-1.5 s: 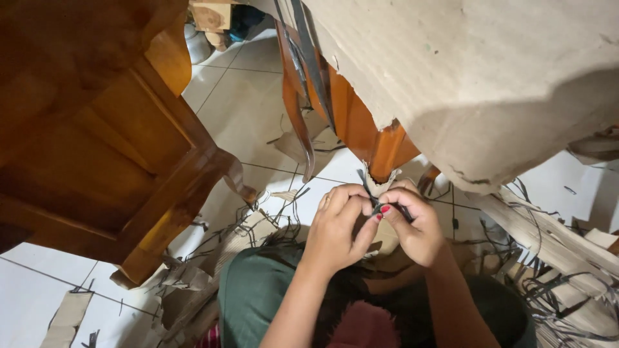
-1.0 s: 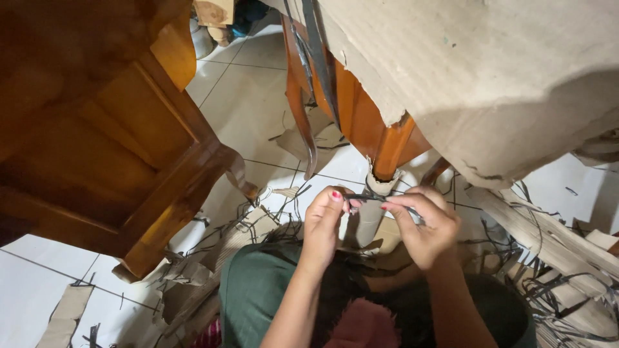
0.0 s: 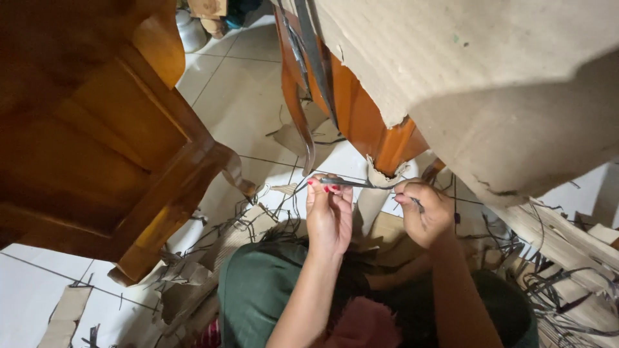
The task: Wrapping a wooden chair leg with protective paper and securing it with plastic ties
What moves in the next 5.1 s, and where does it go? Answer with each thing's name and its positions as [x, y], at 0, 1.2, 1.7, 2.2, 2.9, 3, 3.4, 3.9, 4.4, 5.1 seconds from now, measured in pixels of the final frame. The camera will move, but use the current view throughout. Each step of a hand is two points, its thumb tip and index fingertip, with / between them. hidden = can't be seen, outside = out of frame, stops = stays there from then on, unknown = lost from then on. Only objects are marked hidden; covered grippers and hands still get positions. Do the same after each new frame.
black plastic tie: [368, 186] [398, 195] [382, 185] [380, 184] [371, 183] [369, 183] [370, 182] [371, 180] [375, 182] [372, 191]
left hand: [309, 181]/[323, 184] [381, 195]/[388, 198] [381, 188]/[382, 190] [376, 195]/[361, 167] [367, 191]/[347, 178] [367, 192]/[346, 178] [371, 196]/[352, 174] [369, 189]/[338, 166] [370, 195]/[346, 172] [366, 200]/[334, 204]
right hand: [396, 191]/[399, 198] [391, 216]/[395, 217] [396, 194]/[389, 195] [398, 191]/[383, 192] [381, 190]/[375, 190] [379, 192]/[379, 193] [375, 194]/[375, 190] [378, 197]/[378, 194] [382, 198]/[382, 196] [384, 196]/[383, 196]

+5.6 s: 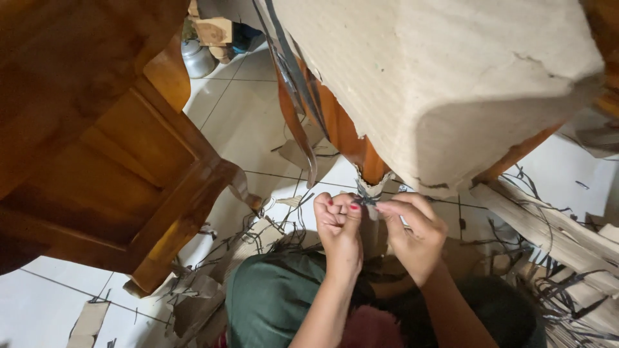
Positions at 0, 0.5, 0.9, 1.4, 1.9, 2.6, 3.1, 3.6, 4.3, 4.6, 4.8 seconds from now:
black plastic tie: hidden hidden [357, 252] [348, 255] [350, 245] [356, 253] [353, 256] [353, 259] [428, 209] [377, 195] [382, 193]
left hand: [357, 201]/[332, 203] [336, 205]/[326, 200] [335, 246]/[330, 245] [337, 252]/[339, 246] [343, 255]/[340, 255] [353, 264]/[361, 254] [344, 255]/[343, 268] [343, 255]/[341, 269] [332, 229]/[337, 231] [337, 204]/[329, 178] [344, 195]/[339, 162]
right hand: [381, 203]/[376, 208] [399, 226]/[397, 216] [368, 259]/[370, 252] [354, 263]/[348, 245] [357, 251]/[355, 233] [370, 251]/[366, 251] [366, 259]/[368, 265] [369, 265]/[365, 262] [466, 225]/[459, 220] [403, 190]/[401, 185] [393, 184]/[398, 183]

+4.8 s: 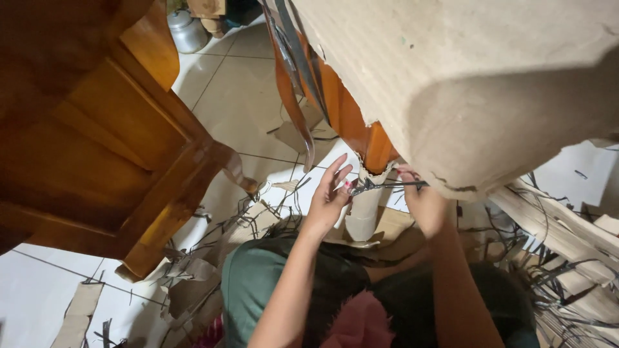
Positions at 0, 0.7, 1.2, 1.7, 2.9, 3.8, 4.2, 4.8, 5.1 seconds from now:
black plastic tie: [387, 186] [352, 191] [350, 220] [369, 218] [358, 219] [359, 221] [362, 210] [365, 206] [369, 206]
left hand: [347, 188]/[342, 153] [321, 197]/[325, 195] [343, 240]/[344, 246] [367, 233]/[375, 237] [358, 207]/[350, 197] [336, 219]/[344, 221] [317, 203]/[326, 205] [361, 223]/[351, 212] [362, 213]/[359, 213]
right hand: [397, 176]/[403, 175] [395, 194]/[388, 191] [376, 213]/[377, 211] [377, 229]/[382, 232] [370, 225]/[360, 222] [370, 225]/[365, 226] [391, 204]/[389, 205] [382, 197]/[385, 193] [382, 204]/[385, 199]

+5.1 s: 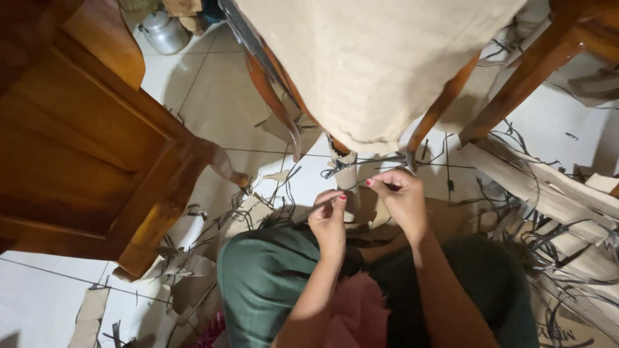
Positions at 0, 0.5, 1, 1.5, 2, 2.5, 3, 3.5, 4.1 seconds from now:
black plastic tie: [353, 188] [362, 202] [349, 193] [338, 192] [344, 194] [343, 196] [353, 203] [361, 199] [356, 192]
left hand: [346, 195]/[344, 195] [352, 197]/[355, 194] [351, 194]/[356, 192] [347, 194]/[350, 195] [341, 192]/[341, 196] [347, 196]/[345, 199] [351, 215]/[354, 198] [356, 198]/[335, 183] [355, 197]/[331, 182]
right hand: [367, 184]/[369, 180] [360, 213]/[362, 208] [358, 196]/[351, 192] [362, 196]/[356, 195] [358, 200]/[358, 197] [354, 196]/[359, 193] [358, 200]/[359, 194] [361, 197]/[364, 190] [358, 207]/[367, 180]

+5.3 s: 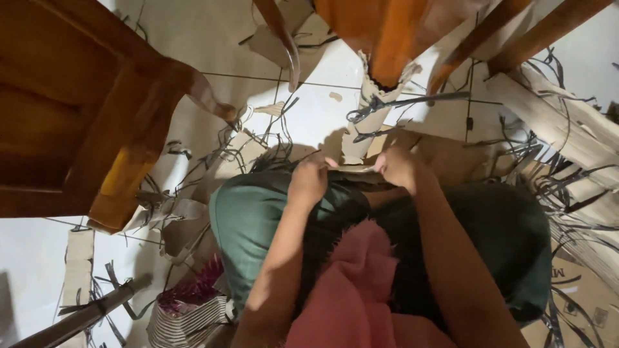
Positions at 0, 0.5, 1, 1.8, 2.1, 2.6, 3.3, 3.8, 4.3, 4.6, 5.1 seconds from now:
black plastic tie: hidden hidden hidden [381, 161] [373, 178] [401, 183] [405, 192] [417, 164] [416, 191] [414, 185] [408, 160]
left hand: [324, 168]/[331, 165] [328, 183]/[340, 178] [334, 187]/[343, 178] [347, 195]/[354, 187] [342, 196]/[352, 194] [375, 166]/[373, 146] [408, 172]/[409, 154] [420, 180]/[412, 167] [422, 183]/[421, 176] [412, 187]/[413, 180] [405, 167]/[405, 165]
right hand: [381, 169]/[378, 170] [380, 168]/[373, 170] [402, 159]/[405, 158] [405, 130]/[404, 133] [409, 145]/[406, 148] [407, 167]/[402, 175] [399, 184]/[385, 195] [425, 173]/[423, 156] [427, 173]/[421, 170] [423, 173]/[418, 184] [413, 163]/[411, 153]

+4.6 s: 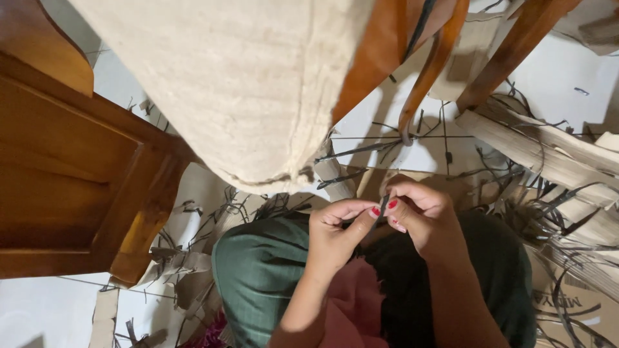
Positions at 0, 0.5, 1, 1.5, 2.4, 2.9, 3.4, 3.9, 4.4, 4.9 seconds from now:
black plastic tie: [381, 212] [369, 190] [370, 192] [370, 190] [366, 196] [368, 196] [372, 195] [377, 197] stops
left hand: [380, 213]/[380, 207] [366, 196]/[366, 194] [368, 195]/[370, 192] [367, 193]/[368, 192] [369, 196]/[369, 194] [370, 196]/[371, 193] [372, 197]/[374, 193] [376, 196]/[378, 189] [372, 193]/[378, 193] [371, 190]/[376, 192]
right hand: [387, 200]/[385, 211] [375, 192]/[373, 184] [380, 192]/[373, 187] [377, 192]/[375, 172] [377, 195]/[382, 187] [380, 194]/[388, 185] [380, 195]/[384, 191] [381, 202]/[380, 205] [387, 202]/[388, 206] [389, 191]/[388, 187]

